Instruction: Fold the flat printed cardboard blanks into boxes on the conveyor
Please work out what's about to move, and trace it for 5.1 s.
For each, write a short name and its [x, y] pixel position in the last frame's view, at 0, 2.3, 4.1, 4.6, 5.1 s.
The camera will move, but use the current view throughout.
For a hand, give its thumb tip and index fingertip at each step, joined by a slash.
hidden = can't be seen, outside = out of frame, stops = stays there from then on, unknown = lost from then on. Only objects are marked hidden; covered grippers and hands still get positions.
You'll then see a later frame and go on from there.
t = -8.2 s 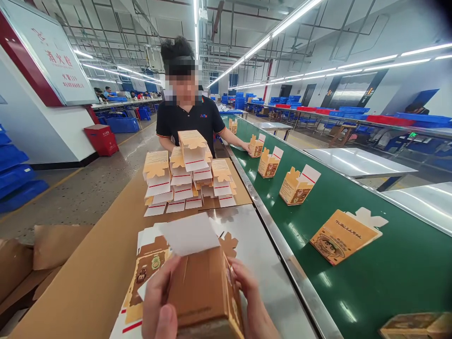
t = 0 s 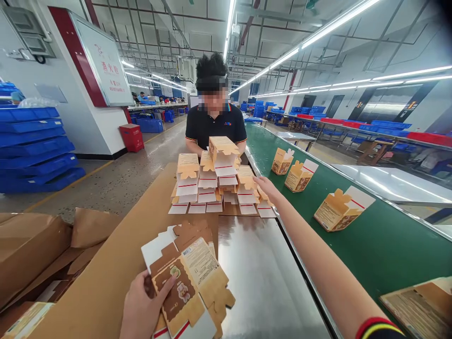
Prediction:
brown printed carton: [263, 196] hidden [286, 159] stops
brown printed carton: [188, 280] [246, 308] [268, 193] stops
brown printed carton: hidden [192, 271] hidden [275, 329] outside
left hand: [170, 269]/[156, 271] [219, 311]/[221, 282] unknown
right hand: [254, 176]/[257, 174] outside/[263, 297] unknown

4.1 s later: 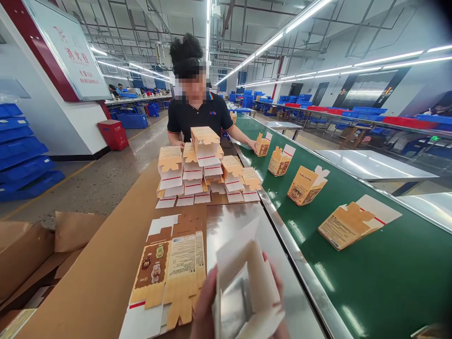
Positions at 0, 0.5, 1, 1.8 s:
brown printed carton: hidden [240, 293] [245, 301] [237, 278]

